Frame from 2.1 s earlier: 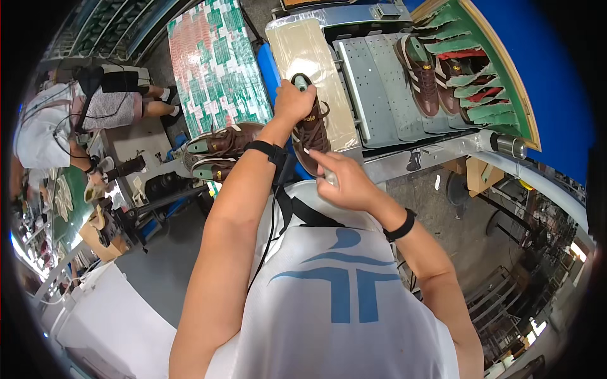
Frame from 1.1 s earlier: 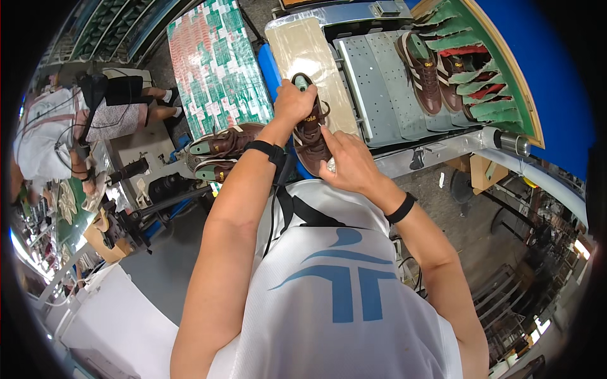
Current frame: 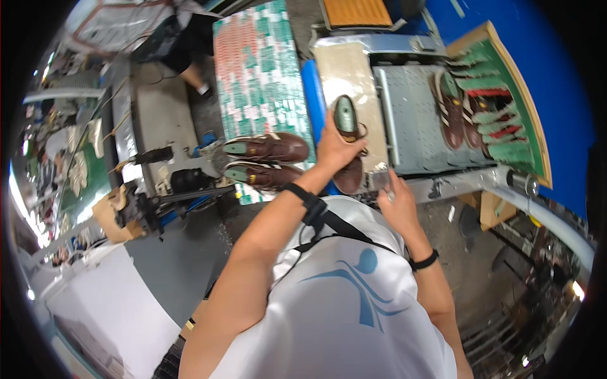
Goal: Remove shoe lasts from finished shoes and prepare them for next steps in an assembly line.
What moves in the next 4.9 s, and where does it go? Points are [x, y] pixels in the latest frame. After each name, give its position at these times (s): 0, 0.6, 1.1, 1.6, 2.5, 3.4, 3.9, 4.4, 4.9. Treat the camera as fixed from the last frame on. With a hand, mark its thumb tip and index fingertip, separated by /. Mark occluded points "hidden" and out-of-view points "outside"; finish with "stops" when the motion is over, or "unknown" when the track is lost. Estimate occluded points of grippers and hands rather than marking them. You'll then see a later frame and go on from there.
brown sneaker with green last: [348, 144] [268, 114] [268, 71] stops
brown sneaker with green last: [450, 109] [450, 109] [484, 109] [482, 117] [357, 142] [345, 137] [348, 140] stops
small white-handled lace hook: [390, 194] [396, 211] [414, 218] [419, 221] [353, 180] [347, 188] [356, 185] [377, 206] [354, 184]
left hand: [364, 142]/[329, 108] [260, 101]/[250, 106] [446, 123]/[419, 102] [411, 97]/[408, 101] [325, 124]/[311, 113] [351, 114]/[339, 107] [353, 108]/[327, 100] stops
right hand: [381, 195]/[390, 171] [389, 211]/[398, 186] [409, 215]/[420, 196] [415, 219]/[425, 201] [347, 178]/[352, 143] [338, 190]/[336, 160] [354, 180]/[363, 151] [374, 198]/[383, 171] [347, 182]/[353, 150]

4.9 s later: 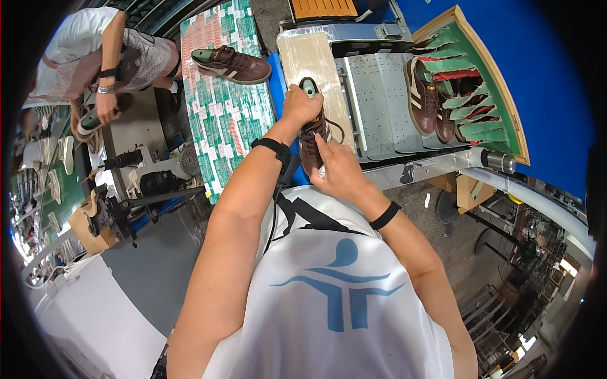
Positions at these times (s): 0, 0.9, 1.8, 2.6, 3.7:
brown sneaker with green last: [312, 131] [312, 133] [313, 130] [233, 97] [233, 97]
brown sneaker with green last: [423, 98] [423, 98] [423, 98] [423, 98] [319, 133]
small white-handled lace hook: [322, 171] [329, 172] [353, 178] [367, 197] [357, 184]
left hand: [320, 96]/[293, 90] [319, 97]/[293, 92] [311, 105]/[297, 94] [317, 109]/[301, 99] [324, 133]/[307, 117]
right hand: [315, 170]/[319, 137] [324, 171]/[330, 140] [345, 179]/[353, 150] [360, 196]/[372, 176] [350, 183]/[358, 158]

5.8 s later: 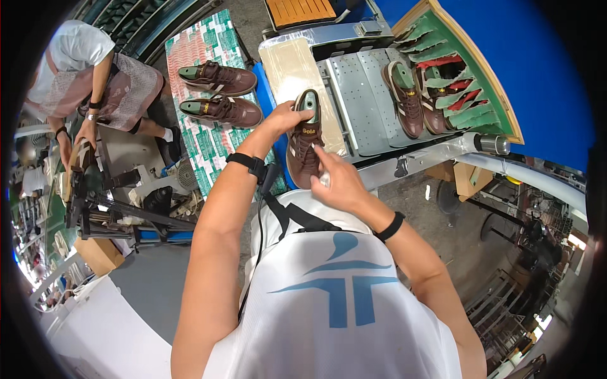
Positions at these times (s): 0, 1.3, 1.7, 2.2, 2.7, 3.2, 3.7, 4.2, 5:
brown sneaker with green last: [304, 140] [310, 144] [314, 149] [311, 149] [306, 150] [309, 145] [309, 148] [309, 150] [280, 155]
small white-handled lace hook: [324, 178] [325, 170] [350, 204] [335, 189] [325, 193] [306, 194] [324, 199] [321, 205] [362, 170]
left hand: [319, 112]/[304, 106] [318, 115]/[296, 103] [317, 123]/[291, 107] [310, 116]/[280, 106] [313, 115]/[284, 106] [313, 114]/[286, 107] [310, 115]/[283, 106] [312, 115]/[287, 107] [276, 149]/[274, 137]
right hand: [310, 187]/[311, 153] [325, 171]/[336, 145] [345, 204]/[353, 173] [327, 188]/[333, 153] [319, 193]/[319, 159] [301, 193]/[309, 160] [316, 199]/[326, 165] [319, 201]/[325, 169] [355, 170]/[362, 150]

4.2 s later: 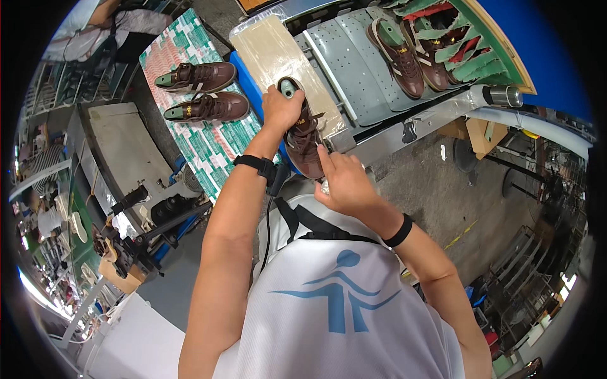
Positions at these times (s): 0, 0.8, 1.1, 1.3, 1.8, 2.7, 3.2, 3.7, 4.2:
brown sneaker with green last: [302, 131] [269, 142] [236, 165] [236, 156] [249, 157] [284, 161] hidden hidden hidden
brown sneaker with green last: [397, 58] [397, 58] [397, 58] [397, 58] [397, 58] [319, 81] [299, 130] [289, 123] [293, 118]
small white-handled lace hook: [325, 187] [364, 142] [364, 154] [357, 170] [353, 164] [345, 155] [341, 159] [303, 164] [283, 176]
left hand: [300, 92]/[273, 89] [268, 135]/[265, 123] [218, 160]/[217, 164] [219, 161]/[195, 166] [354, 28]/[341, 38] [289, 62]/[284, 62] [294, 127]/[278, 109] [261, 133]/[253, 121] [289, 99]/[279, 104]
right hand: [322, 184]/[323, 148] [356, 144]/[361, 120] [357, 160]/[360, 137] [351, 171]/[356, 147] [350, 173]/[356, 149] [343, 158]/[354, 137] [333, 162]/[343, 134] [297, 166]/[292, 130] [277, 179]/[273, 147]

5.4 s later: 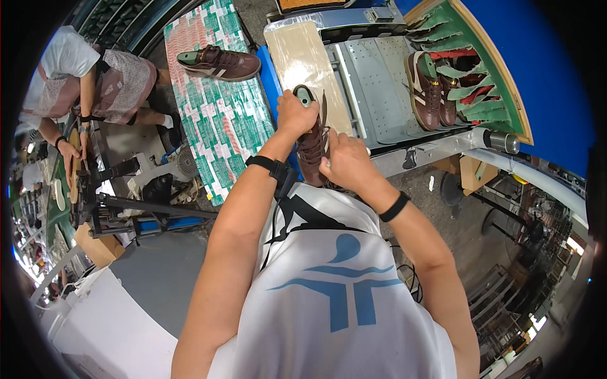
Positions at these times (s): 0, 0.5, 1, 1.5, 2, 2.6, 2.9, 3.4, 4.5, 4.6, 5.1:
brown sneaker with green last: [311, 135] [312, 137] [313, 130] [311, 136] [310, 134] [312, 135] [312, 136] [312, 137] [227, 148] stops
brown sneaker with green last: [424, 90] [424, 90] [424, 90] [424, 90] [424, 90] [424, 90] [424, 90] [424, 90] [424, 90] [400, 92] [386, 100]
small white-handled lace hook: [326, 161] [337, 181] [306, 178] [329, 181] [324, 182] [331, 179] [331, 184] [329, 192] [366, 190] [374, 193] [388, 198]
left hand: [314, 102]/[288, 94] [312, 102]/[288, 95] [316, 102]/[289, 94] [315, 101]/[289, 93] [314, 100]/[289, 91] [315, 101]/[290, 93] [317, 102]/[291, 93] [315, 103]/[287, 94] [388, 121]/[370, 96] [415, 106]/[391, 82] [398, 91]/[392, 91]
right hand: [325, 160]/[335, 132] [330, 179]/[336, 145] [300, 180]/[303, 146] [324, 179]/[326, 145] [320, 179]/[322, 143] [326, 179]/[333, 146] [324, 182]/[329, 149] [326, 190]/[337, 158] [360, 191]/[371, 168] [368, 193]/[379, 171] [383, 196]/[393, 178]

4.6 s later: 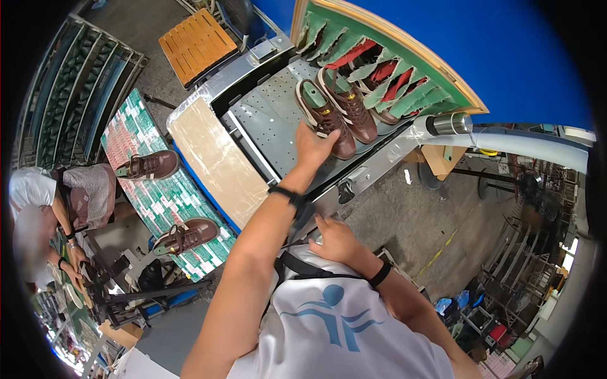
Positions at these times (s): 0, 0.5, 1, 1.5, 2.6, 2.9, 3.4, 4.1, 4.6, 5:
brown sneaker with green last: [325, 118] [315, 134] [235, 205] [229, 203] [243, 197] [243, 201] [246, 203] [244, 207] stops
small white-handled lace hook: [319, 240] [335, 239] [299, 240] [246, 241] [256, 243] [255, 223] [274, 244] [289, 260] [260, 252] [276, 263]
left hand: [336, 133]/[306, 117] [311, 127]/[307, 128] [246, 205]/[222, 189] [202, 200]/[201, 193] [240, 164]/[218, 158] [239, 169]/[216, 161] [241, 171]/[220, 162] [235, 176]/[214, 172] stops
right hand: [312, 242]/[319, 215] [328, 240]/[337, 215] [291, 245]/[295, 216] [242, 242]/[232, 211] [251, 243]/[247, 211] [251, 223]/[258, 196] [266, 243]/[271, 212] [282, 260]/[281, 229] [256, 252]/[248, 222] [266, 266]/[260, 236]

